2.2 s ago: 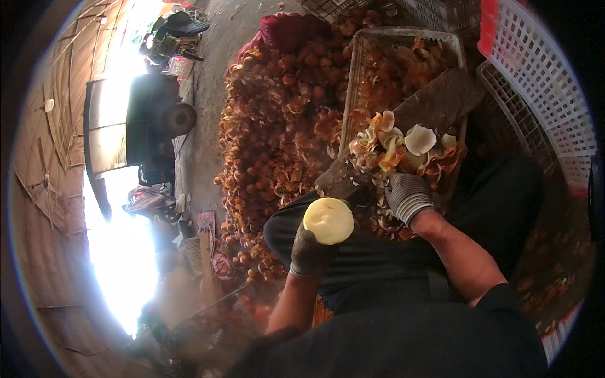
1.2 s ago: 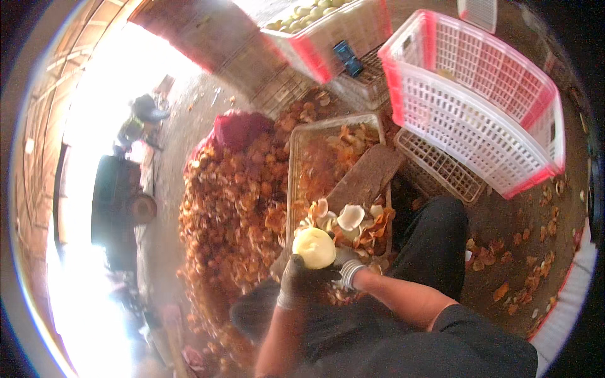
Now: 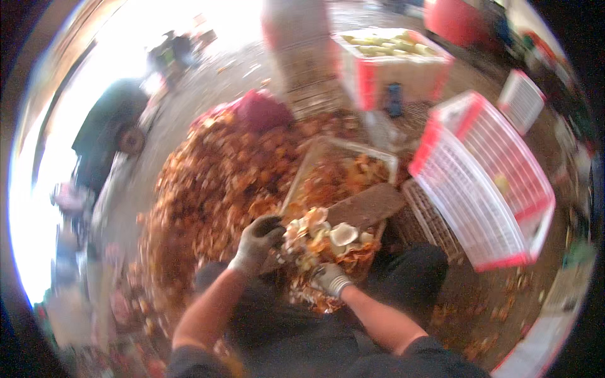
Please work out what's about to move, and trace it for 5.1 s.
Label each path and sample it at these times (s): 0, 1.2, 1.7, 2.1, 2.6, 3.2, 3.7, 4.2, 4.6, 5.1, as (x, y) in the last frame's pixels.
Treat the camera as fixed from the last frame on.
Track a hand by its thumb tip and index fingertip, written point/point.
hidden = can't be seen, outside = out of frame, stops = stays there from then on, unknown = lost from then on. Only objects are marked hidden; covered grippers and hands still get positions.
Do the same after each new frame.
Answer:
curved peeling knife: hidden hidden hidden (287, 221) (306, 212) (304, 220) (305, 220) (320, 234) (319, 239) (324, 246)
brown-skinned onion: hidden hidden hidden hidden hidden hidden (246, 220) (284, 227) (274, 237) (285, 236)
left hand: (283, 230)/(281, 219) (295, 241)/(295, 235) (280, 232)/(278, 225) (225, 195)/(231, 196) (284, 178)/(283, 174) (284, 185)/(285, 183) (250, 227)/(249, 217) (288, 241)/(293, 237) (282, 248)/(277, 230) (290, 252)/(290, 228)
right hand: (315, 276)/(315, 274) (285, 264)/(289, 248) (278, 269)/(280, 265) (280, 244)/(279, 243) (297, 228)/(296, 230) (293, 227)/(292, 231) (296, 232)/(297, 234) (314, 251)/(317, 253) (314, 257)/(320, 259) (320, 264)/(324, 267)

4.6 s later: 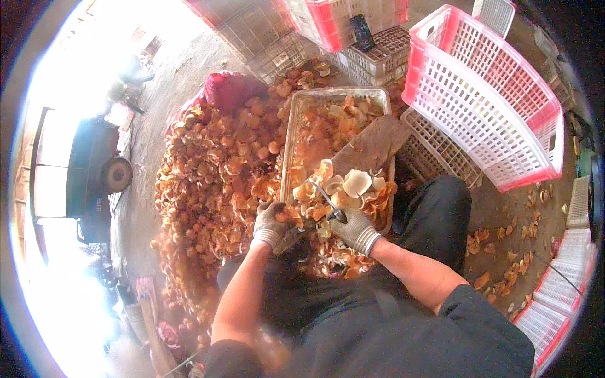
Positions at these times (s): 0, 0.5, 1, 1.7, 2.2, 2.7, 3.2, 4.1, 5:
curved peeling knife: (328, 200) (337, 206) (321, 221) (315, 222) (309, 216) (304, 219) (309, 220) (309, 221) hidden
brown-skinned onion: (282, 214) (293, 209) (299, 216) (305, 215) (305, 211) (297, 213) (298, 208) (296, 209) (288, 216)
left hand: (294, 222)/(282, 205) (304, 223)/(295, 198) (307, 223)/(295, 199) (306, 212)/(297, 205) (313, 214)/(301, 198) (305, 220)/(292, 205) (305, 220)/(302, 210) (302, 227)/(304, 204) (281, 230)/(284, 200)
right hand: (330, 222)/(336, 221) (338, 227)/(343, 228) (325, 237)/(328, 235) (317, 238)/(319, 240) (316, 235)/(317, 233) (311, 242)/(313, 240) (316, 235)/(319, 234) (320, 240)/(323, 241) (326, 241)/(324, 236)

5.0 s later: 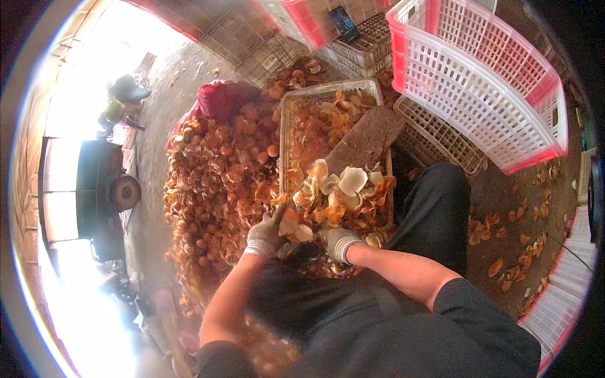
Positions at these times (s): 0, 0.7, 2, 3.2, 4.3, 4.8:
brown-skinned onion: (287, 222) (281, 217) (298, 219) (303, 218) (303, 225) (288, 223)
left hand: (282, 237)/(282, 207) (287, 216)/(279, 207) (315, 226)/(297, 209) (313, 225)/(295, 205) (314, 230)/(292, 208) (302, 225)/(286, 216)
right hand: (327, 244)/(325, 239) (342, 234)/(346, 231) (333, 227)/(340, 226) (321, 234)/(324, 231) (325, 230)/(327, 231) (352, 243)/(358, 238)

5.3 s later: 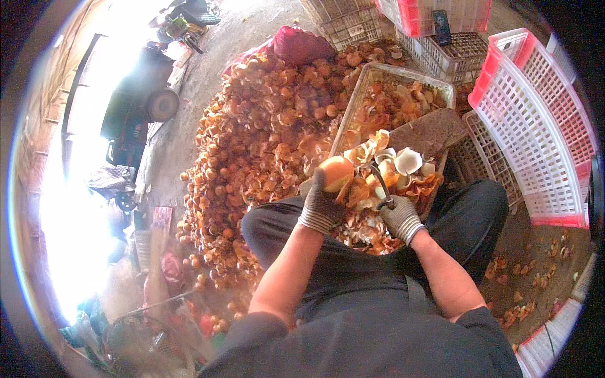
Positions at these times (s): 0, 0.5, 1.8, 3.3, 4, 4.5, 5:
curved peeling knife: (382, 185) (375, 189) (354, 188) (405, 159) (398, 163) (382, 175) (373, 189)
brown-skinned onion: (336, 174) (353, 178) (347, 166) (381, 188) (371, 187) (356, 174) (346, 166)
left hand: (316, 170)/(341, 166) (373, 195)/(349, 159) (336, 155)/(355, 160) (377, 196)/(373, 164) (388, 206)/(367, 165) (363, 179)/(355, 160) (362, 171)/(342, 155)
right hand: (382, 207)/(383, 206) (374, 210)/(371, 206) (358, 212)/(361, 205) (395, 182)/(382, 185) (387, 182)/(378, 187) (380, 198)/(376, 191) (378, 202)/(380, 193)

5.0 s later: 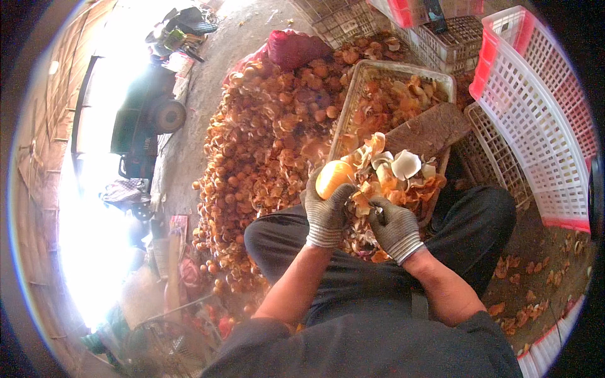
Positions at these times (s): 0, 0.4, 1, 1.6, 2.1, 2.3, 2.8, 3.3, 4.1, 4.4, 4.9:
curved peeling knife: (367, 199) (364, 198) (373, 201) (378, 204) (365, 202) (366, 200) (378, 212) (382, 185) (369, 193) (371, 190) (359, 196)
brown-skinned onion: (335, 180) (333, 179) (334, 183) (337, 191) (322, 190) (325, 186) (357, 205) (327, 207) (340, 218) (342, 217) (345, 221)
left hand: (349, 185)/(332, 167) (345, 181)/(325, 168) (360, 186)/(320, 173) (363, 201)/(321, 177) (337, 213)/(313, 168) (339, 207)/(318, 167) (374, 221)/(346, 187) (339, 231)/(322, 185) (346, 230)/(344, 198) (349, 230)/(346, 196) (350, 231)/(352, 202)
right hand: (372, 213)/(375, 203) (373, 212)/(375, 206) (373, 206)/(374, 202) (376, 210)/(376, 204) (368, 224)/(362, 226) (368, 223)/(364, 223) (370, 212)/(368, 214) (374, 210)/(368, 209) (359, 224)/(354, 211) (360, 224)/(355, 211) (356, 227)/(352, 218)

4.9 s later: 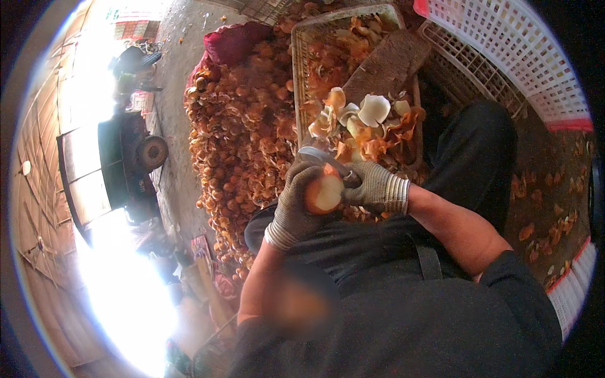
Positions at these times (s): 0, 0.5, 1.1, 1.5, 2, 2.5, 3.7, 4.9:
curved peeling knife: (331, 162) (331, 156) (341, 141) (334, 156) (326, 165) (329, 161) (339, 145) (331, 159)
brown-skinned onion: (323, 193) (313, 194) (317, 189) (321, 187) (311, 184) (317, 184) (310, 214) (328, 192)
left hand: (334, 201)/(321, 171) (312, 215)/(319, 173) (306, 202)/(318, 171) (307, 196)/(324, 171) (327, 191)/(310, 168) (336, 200)/(305, 165) (278, 220)/(318, 190) (341, 208)/(323, 171)
right hand: (338, 194)/(332, 186) (341, 191)/(339, 188) (344, 174)/(349, 175) (342, 178)/(344, 177) (336, 183)/(337, 176) (341, 189)/(334, 170) (338, 185)/(347, 174) (345, 187)/(344, 171)

